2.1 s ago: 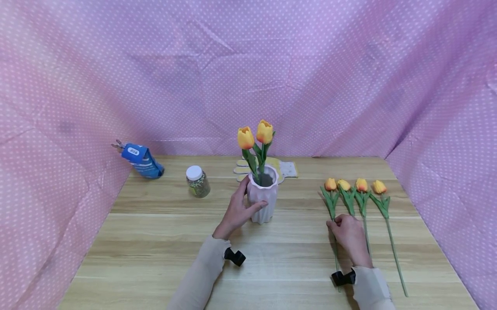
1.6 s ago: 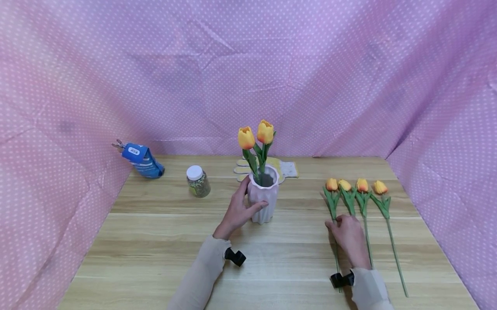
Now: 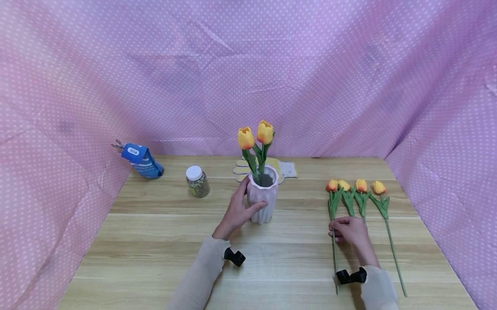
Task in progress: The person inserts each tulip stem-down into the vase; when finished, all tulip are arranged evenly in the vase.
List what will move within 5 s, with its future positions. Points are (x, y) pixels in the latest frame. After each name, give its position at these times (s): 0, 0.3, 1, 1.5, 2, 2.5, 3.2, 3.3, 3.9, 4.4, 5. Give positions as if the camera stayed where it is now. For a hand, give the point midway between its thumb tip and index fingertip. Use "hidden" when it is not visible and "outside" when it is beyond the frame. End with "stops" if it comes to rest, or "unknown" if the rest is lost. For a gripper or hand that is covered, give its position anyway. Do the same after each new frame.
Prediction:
yellow-orange artificial tulip: (333, 226) (333, 226) (333, 223) (334, 219) (336, 216) (337, 213) (341, 204) (343, 202) (347, 195) (349, 189) (353, 185)
right hand: (331, 226) (332, 225) (332, 220) (333, 216) (334, 214) (336, 213) (344, 203) (346, 200) (351, 191) (353, 186) (358, 182)

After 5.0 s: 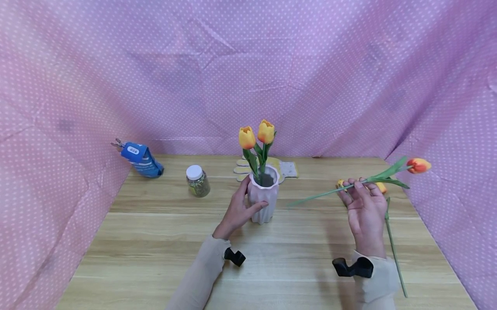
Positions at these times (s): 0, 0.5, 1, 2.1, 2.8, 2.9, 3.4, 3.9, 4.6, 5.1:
yellow-orange artificial tulip: (354, 185) (355, 179) (347, 172) (339, 166) (318, 167) (317, 167) (316, 165) (298, 168) (283, 173) (283, 173)
right hand: (359, 183) (360, 177) (351, 170) (336, 165) (309, 167) (308, 167) (306, 167) (287, 171) (281, 177) (289, 176)

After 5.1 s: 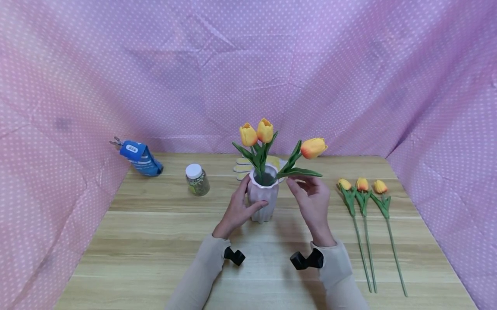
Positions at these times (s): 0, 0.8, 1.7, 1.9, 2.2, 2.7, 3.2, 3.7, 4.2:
yellow-orange artificial tulip: (283, 172) (273, 169) stops
right hand: (290, 176) (286, 169) (332, 180) (342, 185) (351, 194) (355, 207) (354, 212) (354, 215) (357, 219)

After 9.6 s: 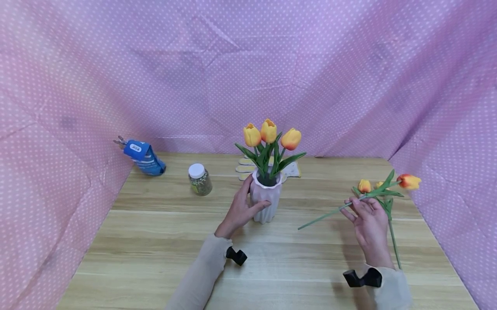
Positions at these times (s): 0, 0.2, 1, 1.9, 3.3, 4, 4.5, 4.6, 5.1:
yellow-orange artificial tulip: (355, 202) (354, 197) (359, 174) (346, 157) (305, 170) (279, 177) stops
right hand: (358, 201) (357, 195) (361, 170) (342, 155) (290, 174) (294, 176) (309, 183) (315, 185) (350, 194)

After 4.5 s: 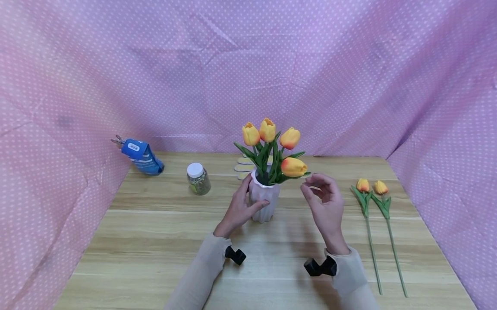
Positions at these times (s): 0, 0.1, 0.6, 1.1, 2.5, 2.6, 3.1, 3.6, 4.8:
right hand: (307, 183) (313, 184) (349, 194) (365, 201) (370, 220) (369, 221) (365, 227) (368, 228) (360, 226)

